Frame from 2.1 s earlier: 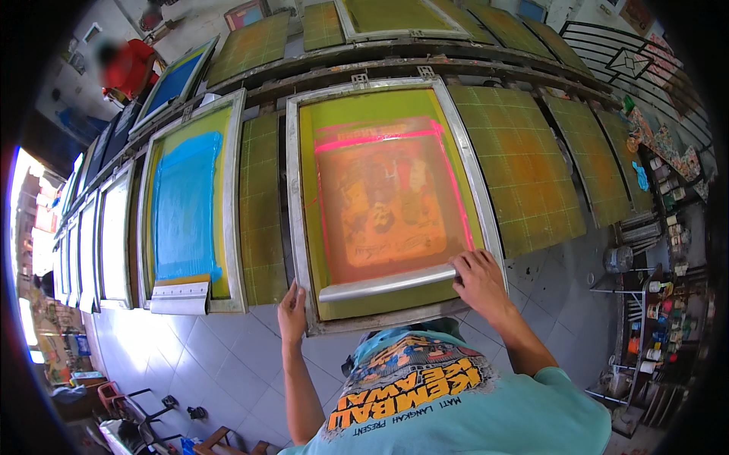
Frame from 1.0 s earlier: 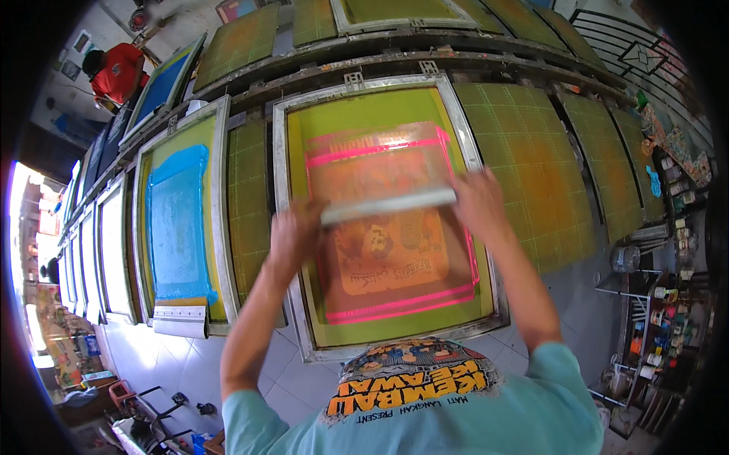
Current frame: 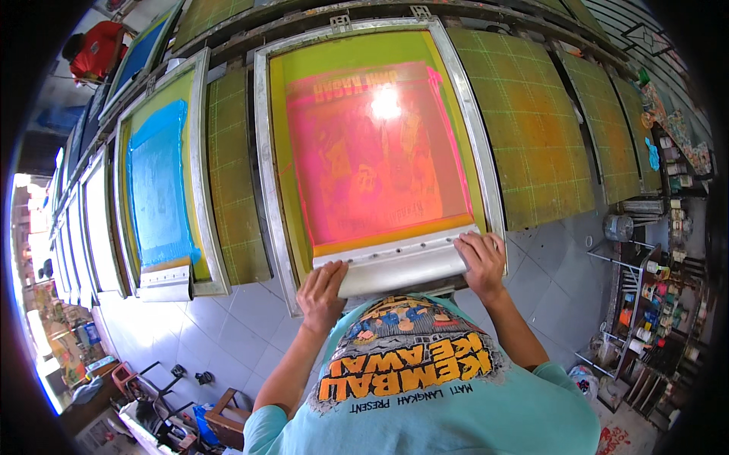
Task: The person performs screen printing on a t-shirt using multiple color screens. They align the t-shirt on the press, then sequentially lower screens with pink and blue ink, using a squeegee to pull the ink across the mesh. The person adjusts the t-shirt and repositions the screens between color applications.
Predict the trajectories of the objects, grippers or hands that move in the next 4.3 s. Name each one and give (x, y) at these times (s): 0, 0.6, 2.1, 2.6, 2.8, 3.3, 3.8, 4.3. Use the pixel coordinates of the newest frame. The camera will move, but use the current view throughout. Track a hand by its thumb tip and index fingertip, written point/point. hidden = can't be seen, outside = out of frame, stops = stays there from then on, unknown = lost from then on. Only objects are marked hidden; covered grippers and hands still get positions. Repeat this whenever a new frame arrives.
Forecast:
aluminium squeegee with pink-stained orange blade: (399, 262) (372, 135) (383, 180) (382, 191) (394, 279) (371, 115) (389, 252) (607, 188)
left hand: (335, 284)/(344, 266) (317, 158)/(321, 139) (327, 204)/(330, 182) (308, 213)/(303, 187) (334, 309)/(340, 291) (317, 135)/(309, 115) (319, 278)/(331, 259) (293, 287)/(278, 286)
right hand: (466, 251)/(460, 242) (438, 130)/(432, 124) (449, 171)/(444, 164) (459, 184)/(449, 168) (462, 273)/(456, 264) (428, 104)/(428, 96) (462, 248)/(448, 234) (482, 263)/(502, 236)

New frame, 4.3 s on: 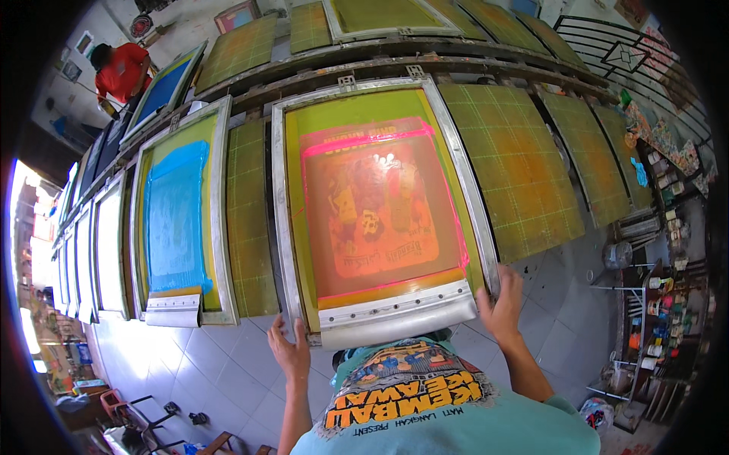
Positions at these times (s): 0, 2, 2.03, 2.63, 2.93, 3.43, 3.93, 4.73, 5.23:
aluminium screen frame with pink ink: (382, 205) (608, 264) (609, 259) (593, 177) (589, 156) (587, 150) (586, 148) (587, 149) (591, 139)
left hand: (300, 321)/(284, 321) (573, 280)/(549, 276) (574, 278)/(549, 275) (576, 214)/(557, 222) (587, 197)/(568, 204) (593, 194)/(574, 198) (592, 187)/(575, 192) (592, 189)/(578, 192) (619, 260)/(601, 247)
right hand: (479, 295)/(496, 268) (630, 343)/(618, 343) (632, 338)/(620, 338) (644, 223)/(635, 228) (641, 190)/(635, 202) (630, 170)/(629, 183) (627, 163)/(625, 175) (625, 162)/(623, 162) (596, 247)/(572, 253)

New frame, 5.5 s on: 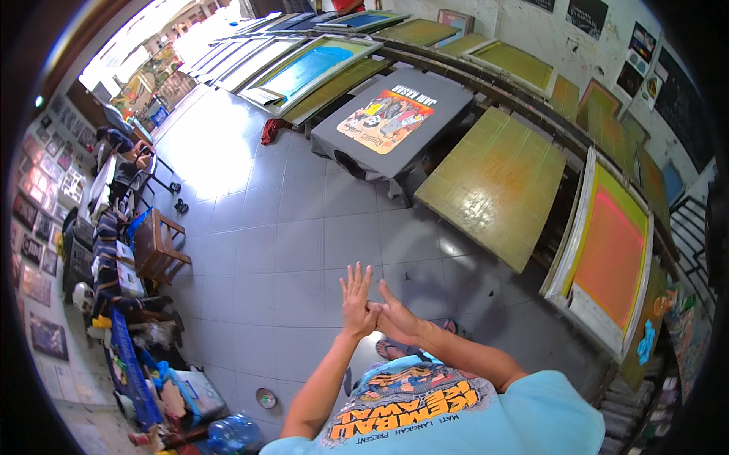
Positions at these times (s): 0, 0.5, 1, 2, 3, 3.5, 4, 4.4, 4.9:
left hand: (386, 300)/(368, 265) (346, 260)/(330, 229) (271, 233)/(268, 232) (331, 109)/(323, 96) (327, 117)/(325, 100) unknown
right hand: (387, 279)/(352, 298) (338, 231)/(312, 251) (422, 176)/(432, 179) (484, 208)/(502, 233) unknown

